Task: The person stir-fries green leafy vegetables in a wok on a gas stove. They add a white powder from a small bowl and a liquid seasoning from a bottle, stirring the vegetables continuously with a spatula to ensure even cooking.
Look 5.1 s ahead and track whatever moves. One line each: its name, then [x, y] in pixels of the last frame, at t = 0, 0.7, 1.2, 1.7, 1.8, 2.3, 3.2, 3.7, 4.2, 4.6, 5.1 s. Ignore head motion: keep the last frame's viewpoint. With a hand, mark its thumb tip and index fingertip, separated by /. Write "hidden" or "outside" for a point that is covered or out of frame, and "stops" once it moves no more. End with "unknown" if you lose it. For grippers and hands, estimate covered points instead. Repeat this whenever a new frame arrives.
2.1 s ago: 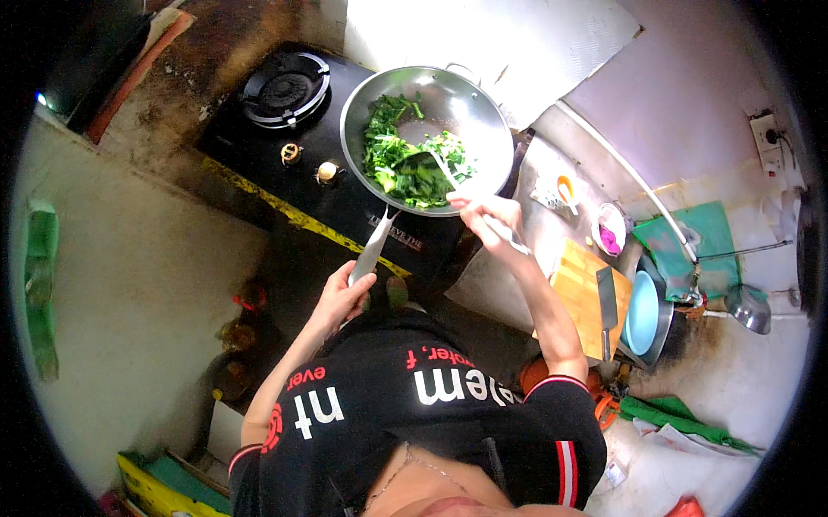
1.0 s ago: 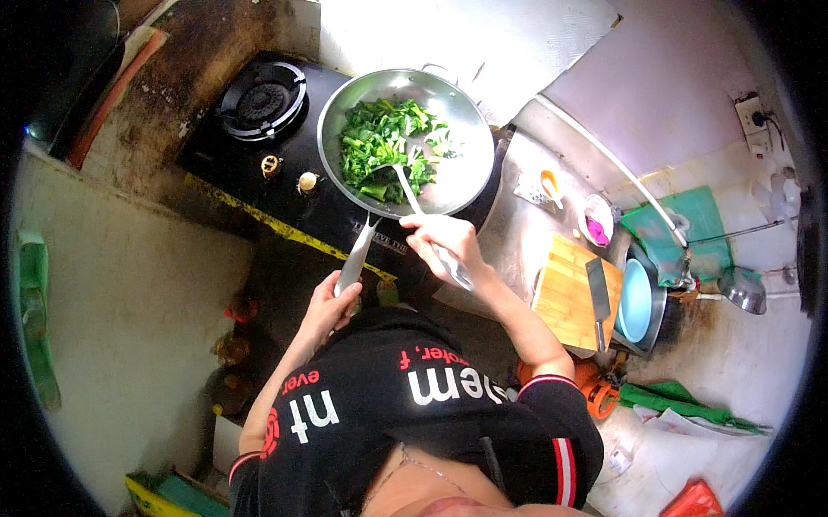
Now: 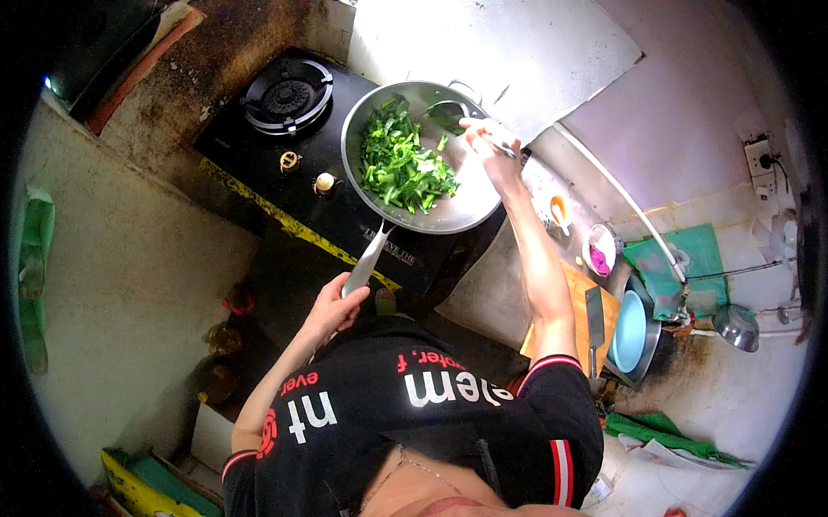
metal spatula: [476, 129] [447, 205] [418, 198] [452, 167] [437, 176] [466, 182] [480, 133] [428, 168] [440, 157] [506, 203] [430, 145]
chopped leafy greens: [404, 160] [406, 179] [413, 160] [419, 160] [413, 158] [408, 160] [409, 160] [407, 168] [407, 166] [417, 166] [418, 164]
right hand: [472, 133]/[469, 137] [452, 217]/[446, 215] [422, 214]/[420, 214] [445, 175]/[443, 168] [440, 185]/[435, 180] [462, 200]/[463, 199] [470, 140]/[471, 135] [442, 177]/[437, 186] [431, 167]/[429, 163] [512, 208]/[513, 220] [433, 136]/[422, 140]

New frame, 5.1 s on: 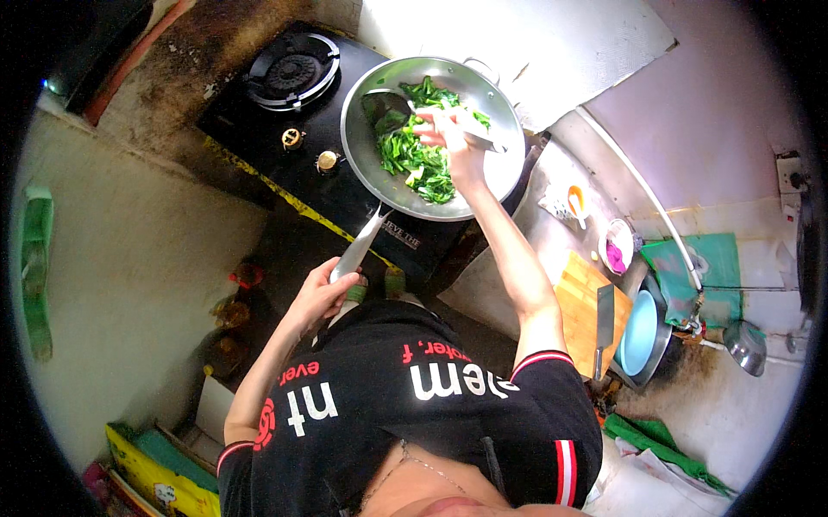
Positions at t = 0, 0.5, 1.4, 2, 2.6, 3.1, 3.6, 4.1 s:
metal spatula: [433, 124] [475, 127] [469, 116] [487, 126] [446, 212] [476, 100] [437, 195] [455, 178]
chopped leafy greens: [420, 145] [422, 146] [410, 139] [412, 119] [404, 139] [410, 134] [415, 151] [418, 148]
right hand: [437, 114]/[425, 119] [493, 102]/[487, 112] [455, 91]/[464, 116] [517, 114]/[504, 118] [451, 241]/[456, 246] [472, 92]/[465, 94] [442, 226]/[449, 229] [456, 204]/[460, 208]

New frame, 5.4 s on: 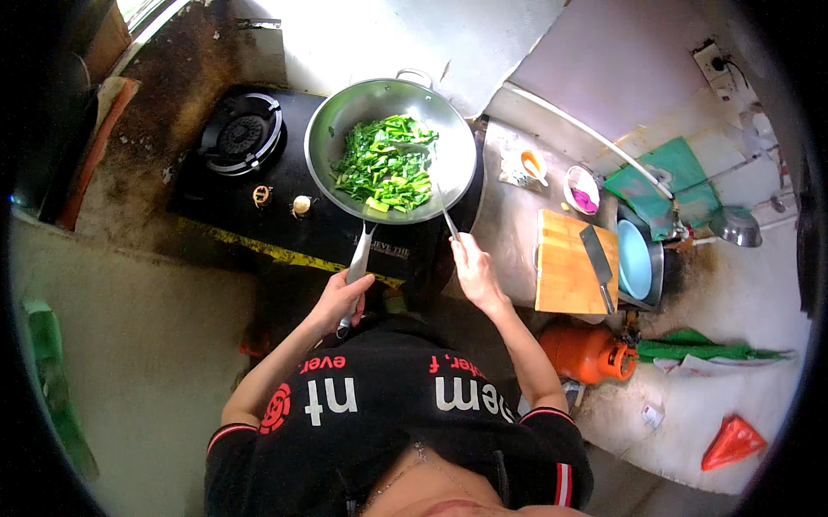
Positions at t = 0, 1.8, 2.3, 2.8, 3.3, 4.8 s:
metal spatula: [440, 200] [417, 171] [431, 173] [431, 167] [474, 209] [422, 173]
right hand: [456, 243]/[458, 239] [441, 209]/[442, 191] [452, 207]/[451, 197] [444, 201]/[445, 185] [505, 237]/[491, 215] [443, 210]/[443, 192]

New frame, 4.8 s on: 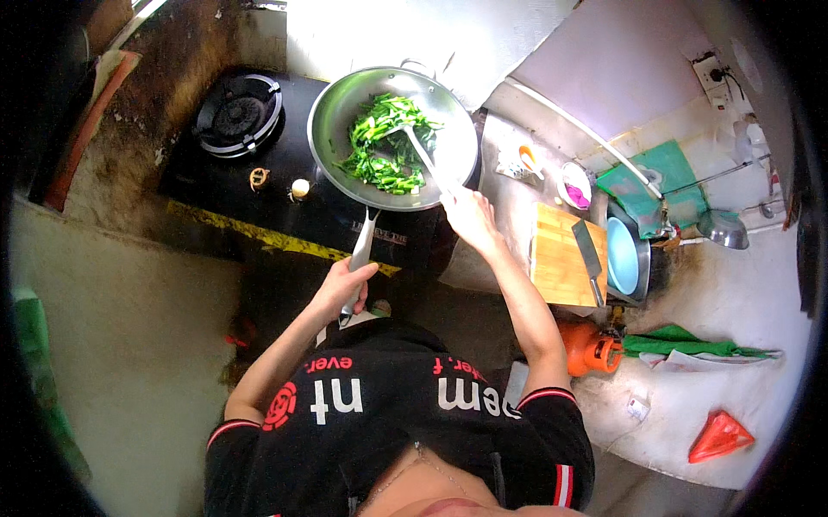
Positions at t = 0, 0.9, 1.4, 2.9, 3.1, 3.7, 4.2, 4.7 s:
steel wok with long handle: [392, 138] [387, 134] [440, 259] stops
metal spatula: [427, 162] [432, 146] [397, 170] hidden hidden hidden [472, 324] [472, 324]
blue seasoning pouch: hidden hidden hidden outside outside outside [625, 416] [606, 358]
green screw cap: hidden hidden hidden outside outside outside [634, 341] [620, 338]
chopped leafy greens: [387, 143] [380, 137] [387, 137] hidden hidden hidden hidden [440, 279]
left hand: [376, 266]/[367, 271] [353, 263]/[363, 282] [313, 310]/[316, 307] [420, 248]/[418, 245] [429, 251]/[428, 248] [424, 267]/[422, 264] [546, 312]/[577, 290] [586, 321]/[616, 296]
right hand: [446, 199]/[446, 181] [446, 183]/[447, 171] [423, 208]/[423, 189] [554, 477]/[557, 474] outside outside [618, 455]/[613, 450] [611, 355]/[612, 328]

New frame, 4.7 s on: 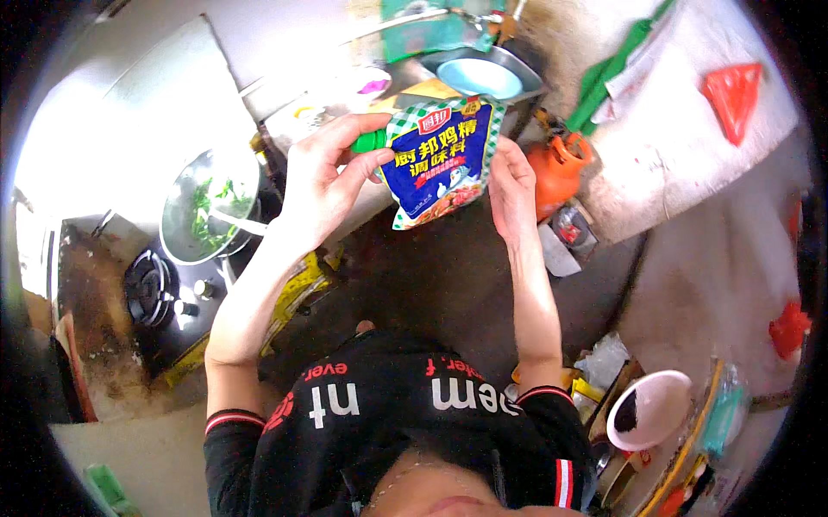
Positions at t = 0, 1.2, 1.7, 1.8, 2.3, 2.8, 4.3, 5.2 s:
blue seasoning pouch: [440, 160] [389, 139] [375, 129] [368, 134] [360, 144] [355, 142] [377, 128] [559, 196]
green screw cap: [366, 141] [344, 178] [360, 195] [363, 186] [368, 189] [370, 189] hidden [554, 185]
left hand: [382, 156]/[385, 121] [341, 171]/[329, 163] [345, 183]/[339, 178] [352, 176]/[340, 169] [352, 179]/[334, 170] [355, 180]/[332, 171] [368, 166]/[356, 160] [536, 177]/[532, 171]
right hand: [494, 157]/[481, 140] [423, 147]/[395, 138] [393, 133]/[389, 131] [390, 139]/[385, 132] [383, 144]/[374, 131] [382, 141]/[371, 126] [396, 132]/[390, 123] [576, 225]/[565, 212]

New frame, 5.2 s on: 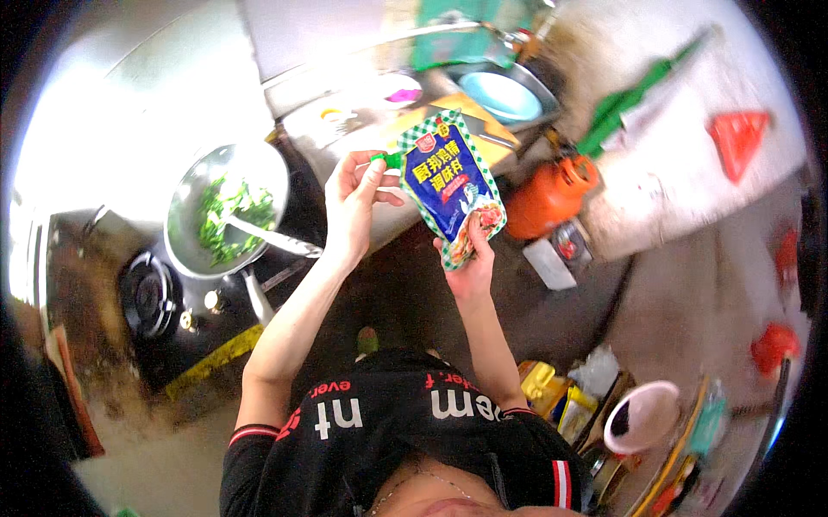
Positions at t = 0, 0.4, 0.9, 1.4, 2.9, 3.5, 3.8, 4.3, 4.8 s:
steel wok with long handle: [226, 209] [226, 209] [226, 209] [226, 209] [226, 209] [226, 209] [226, 209] [226, 209] [195, 177]
metal spatula: [268, 235] [268, 235] [268, 235] [268, 235] [268, 235] [268, 235] [268, 235] [268, 235] [185, 180]
blue seasoning pouch: [449, 185] [597, 287] [604, 377] [577, 388] [725, 469] [713, 497] [713, 497] hidden hidden
green screw cap: [383, 162] [601, 251] [668, 358] [654, 383] hidden hidden hidden hidden hidden
chopped leafy greens: [233, 217] [233, 217] [233, 217] [233, 217] [233, 217] [233, 217] [233, 217] [233, 217] [191, 178]
left hand: [380, 159]/[386, 154] [602, 257]/[609, 245] [661, 375]/[675, 361] [646, 392]/[662, 379] unknown
right hand: [480, 220]/[469, 206] [608, 341]/[614, 321] [636, 391]/[648, 383] [659, 382]/[666, 373] unknown

